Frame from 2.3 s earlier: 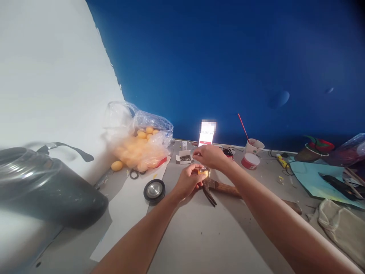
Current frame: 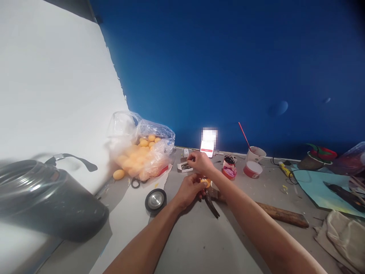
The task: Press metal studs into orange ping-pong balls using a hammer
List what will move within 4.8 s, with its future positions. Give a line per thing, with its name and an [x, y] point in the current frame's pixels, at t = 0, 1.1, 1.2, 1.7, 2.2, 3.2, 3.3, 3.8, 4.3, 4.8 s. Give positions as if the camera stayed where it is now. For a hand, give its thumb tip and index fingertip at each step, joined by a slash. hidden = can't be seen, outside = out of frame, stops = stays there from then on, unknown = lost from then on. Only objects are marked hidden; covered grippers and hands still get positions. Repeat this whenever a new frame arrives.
orange ping-pong ball with metal studs: [206, 183] [202, 175] [202, 176] [204, 177] [207, 178] stops
small metal stud: [188, 160] [211, 174] [211, 176] [212, 178] stops
left hand: [210, 184]/[207, 181] [208, 178]/[203, 170] [208, 179]/[204, 171] [210, 181]/[205, 170] [214, 182]/[209, 172] [213, 184]/[207, 172] [213, 185]/[207, 172] [214, 185]/[208, 172] stops
right hand: [190, 161]/[187, 162] [216, 179]/[211, 175] [215, 180]/[211, 177] [214, 182]/[214, 182] stops

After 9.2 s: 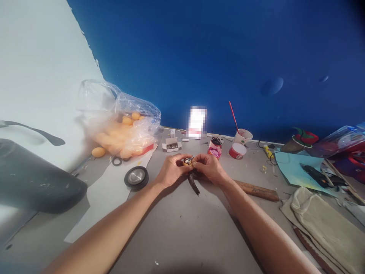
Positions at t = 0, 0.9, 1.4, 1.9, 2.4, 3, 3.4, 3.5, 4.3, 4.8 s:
left hand: [195, 168]/[193, 159] [196, 168]/[195, 157] [191, 162]/[193, 155] [189, 165]/[195, 157] [193, 166]/[193, 152] [193, 166]/[193, 154] [193, 165]/[192, 151] [193, 164]/[190, 151] [190, 165]/[191, 160] [191, 164]/[191, 153]
right hand: [192, 165]/[193, 166] [191, 165]/[196, 165] [192, 164]/[196, 165] [193, 168]/[195, 168] [192, 162]/[195, 163] [190, 163]/[189, 159] [192, 161]/[190, 159] [193, 161]/[191, 159] [189, 159]/[186, 166] [192, 162]/[188, 158]

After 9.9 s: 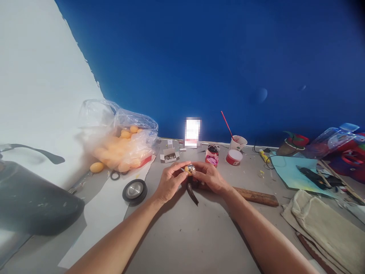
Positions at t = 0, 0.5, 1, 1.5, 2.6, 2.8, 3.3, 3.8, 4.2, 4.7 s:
orange ping-pong ball with metal studs: [189, 170] [189, 168] [188, 169] [188, 169] [186, 168] [188, 170] [186, 168] [175, 162] stops
claw hammer with wooden handle: [234, 192] [234, 192] [234, 192] [234, 192] [234, 192] [234, 192] [234, 192] [234, 192] [226, 189] [221, 178]
left hand: [189, 172]/[192, 164] [189, 171]/[191, 163] [189, 172]/[190, 163] [186, 169]/[190, 163] [189, 170]/[185, 167] [187, 167]/[186, 169] [185, 166]/[185, 166] [180, 162]/[175, 157] [180, 165]/[176, 157] [180, 170]/[176, 160]
right hand: [191, 172]/[186, 168] [188, 172]/[185, 167] [189, 176]/[184, 166] [187, 176]/[184, 167] [187, 175]/[183, 166] [187, 177]/[183, 165] [187, 175]/[180, 164] [197, 181]/[189, 177] [197, 186]/[198, 182] [196, 177]/[199, 177]

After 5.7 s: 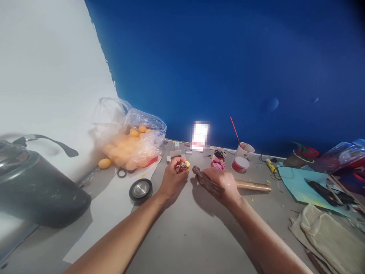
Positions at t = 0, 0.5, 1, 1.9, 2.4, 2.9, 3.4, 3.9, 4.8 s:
orange ping-pong ball with metal studs: [185, 166] [186, 167] [185, 169] [187, 169] [184, 168] [182, 163] [185, 167] [187, 170] [197, 172]
claw hammer with wooden handle: [231, 183] [230, 184] [229, 185] [227, 187] [228, 187] [234, 194] [235, 196] [242, 199] [242, 199]
left hand: [189, 173]/[186, 162] [190, 174]/[187, 164] [186, 177]/[189, 166] [184, 176]/[191, 171] [184, 175]/[188, 167] [185, 169]/[184, 160] [186, 162]/[187, 160] [189, 162]/[190, 163] [195, 168]/[192, 169]
right hand: [201, 179]/[205, 182] [199, 180]/[203, 183] [199, 181]/[203, 184] [198, 185]/[203, 187] [198, 182]/[203, 185] [205, 185]/[201, 181] [206, 188]/[202, 185] [204, 188]/[204, 190] [192, 180]/[190, 168]

